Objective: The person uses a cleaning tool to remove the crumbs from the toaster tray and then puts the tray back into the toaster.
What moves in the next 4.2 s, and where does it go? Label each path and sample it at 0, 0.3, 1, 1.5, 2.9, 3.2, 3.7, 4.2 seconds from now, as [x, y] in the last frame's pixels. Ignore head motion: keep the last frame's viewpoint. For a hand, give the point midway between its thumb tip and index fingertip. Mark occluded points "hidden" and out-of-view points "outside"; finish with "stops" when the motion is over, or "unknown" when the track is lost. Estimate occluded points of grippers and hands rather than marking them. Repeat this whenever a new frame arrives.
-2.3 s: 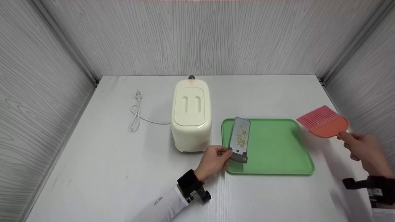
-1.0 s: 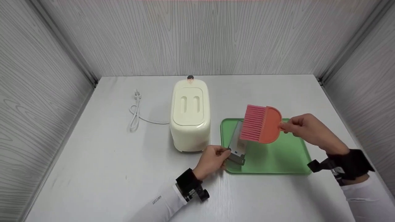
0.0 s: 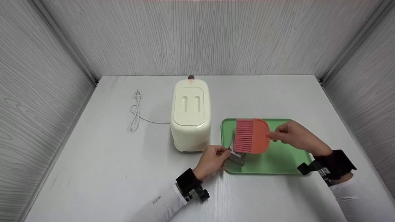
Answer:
gray metal crumb tray: [235, 155] [235, 150] [238, 143] [239, 143] [239, 142] [237, 143] [233, 152] [233, 151]
orange brush with pink bristles: [253, 136] [255, 135] [263, 129] [268, 126] [275, 123] [265, 128] [255, 135] [254, 138]
right hand: [270, 136] [271, 135] [278, 130] [282, 129] [291, 126] [281, 131] [269, 135] [268, 138]

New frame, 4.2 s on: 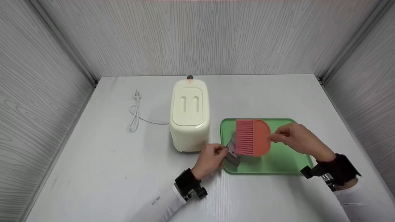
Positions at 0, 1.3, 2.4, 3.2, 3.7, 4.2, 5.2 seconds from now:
gray metal crumb tray: [232, 151] [237, 144] stops
orange brush with pink bristles: [254, 138] [262, 132] [272, 124] [273, 120] [262, 121] [260, 124] [269, 126]
right hand: [267, 138] [274, 132] [283, 125] [286, 122] [275, 119] [273, 122] [282, 124]

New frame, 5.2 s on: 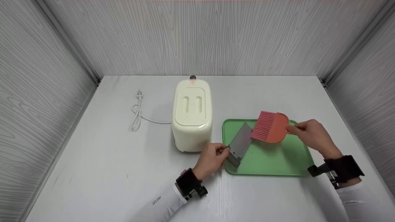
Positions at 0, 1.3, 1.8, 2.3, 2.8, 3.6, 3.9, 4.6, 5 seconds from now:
gray metal crumb tray: [240, 144] [240, 143] [238, 146] [235, 152] [236, 145] [238, 145] stops
orange brush with pink bristles: [272, 127] [275, 124] [260, 128] [254, 134] [261, 134] [266, 133] [268, 131] [273, 128] [275, 128]
right hand: [284, 126] [289, 124] [274, 128] [268, 131] [273, 132] [278, 132] [279, 131] [284, 128] [286, 128]

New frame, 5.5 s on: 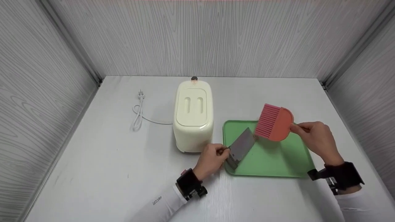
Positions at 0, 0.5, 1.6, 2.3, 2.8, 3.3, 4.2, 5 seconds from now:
orange brush with pink bristles: [275, 123] [268, 120] [270, 127] [274, 129] [278, 128] [274, 128] [259, 139] [258, 145]
right hand: [287, 125] [279, 122] [280, 131] [284, 131] [290, 130] [287, 130] [273, 139] [271, 144]

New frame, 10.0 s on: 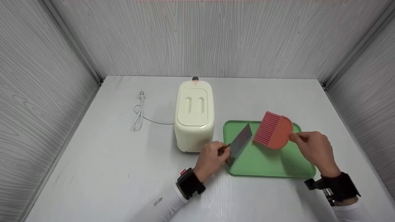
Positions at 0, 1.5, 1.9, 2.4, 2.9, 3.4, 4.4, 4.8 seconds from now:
gray metal crumb tray: [239, 144] [234, 158] [234, 156] [236, 151] [238, 149] stops
orange brush with pink bristles: [274, 131] [252, 139] [254, 137] [259, 135] [263, 133] [266, 132] [275, 135] [275, 130]
right hand: [286, 134] [266, 138] [268, 138] [272, 137] [276, 136] [279, 135] [288, 137] [289, 133]

